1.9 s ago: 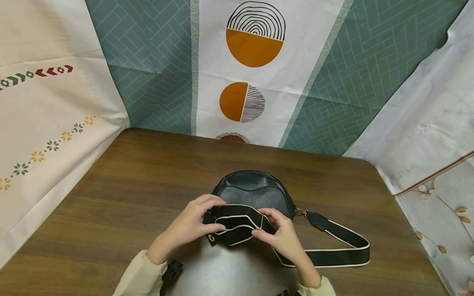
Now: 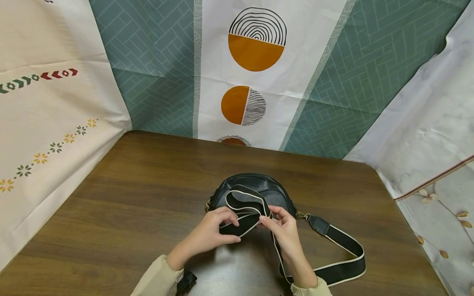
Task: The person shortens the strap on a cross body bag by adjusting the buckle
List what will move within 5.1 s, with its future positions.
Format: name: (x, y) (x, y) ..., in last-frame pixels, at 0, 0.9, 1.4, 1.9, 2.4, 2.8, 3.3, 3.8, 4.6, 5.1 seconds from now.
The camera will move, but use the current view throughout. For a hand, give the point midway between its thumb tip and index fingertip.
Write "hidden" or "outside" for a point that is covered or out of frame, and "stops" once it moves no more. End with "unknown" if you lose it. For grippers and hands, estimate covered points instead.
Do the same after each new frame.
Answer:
black crossbody bag strap with cream edges: (261, 209) (261, 211) (262, 217) (263, 220) (264, 224) stops
left hand: (236, 234) (232, 233) (227, 232) (224, 226) (217, 222) (221, 225) (236, 225) (252, 227) (246, 229) (234, 226)
right hand: (260, 215) (262, 218) (264, 223) (264, 228) (266, 229) (267, 226) (265, 225) (259, 227) (257, 229) (264, 228)

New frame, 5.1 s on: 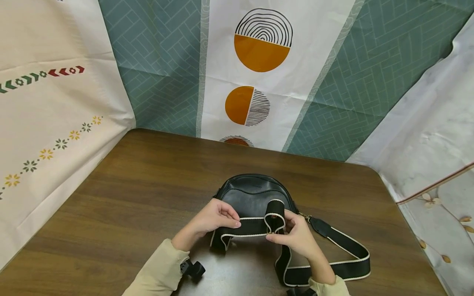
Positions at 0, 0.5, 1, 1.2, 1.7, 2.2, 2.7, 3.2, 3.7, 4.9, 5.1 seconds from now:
left hand: (237, 225) (215, 216) (207, 211) (200, 208) (199, 207) (210, 208) (221, 210) (232, 210) (251, 217) (267, 231) (267, 230)
right hand: (267, 228) (275, 227) (277, 227) (279, 228) (278, 228) (276, 223) stops

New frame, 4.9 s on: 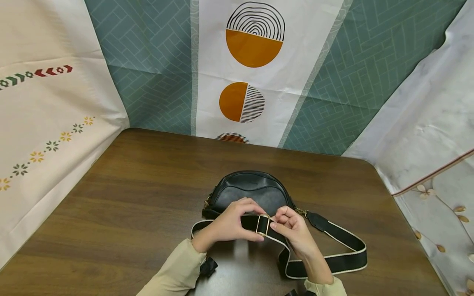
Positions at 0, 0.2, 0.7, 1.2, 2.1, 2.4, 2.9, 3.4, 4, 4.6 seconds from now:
right hand: (272, 223) (269, 221) (270, 226) (269, 225) (268, 226) (267, 226) (265, 228) (263, 227) (269, 229) (263, 228)

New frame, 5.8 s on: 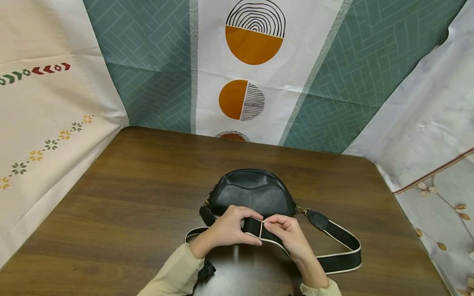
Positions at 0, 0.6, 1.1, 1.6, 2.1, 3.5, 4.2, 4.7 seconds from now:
right hand: (262, 226) (270, 226) (270, 229) (266, 227) (260, 227) (263, 230) (274, 234) (270, 233)

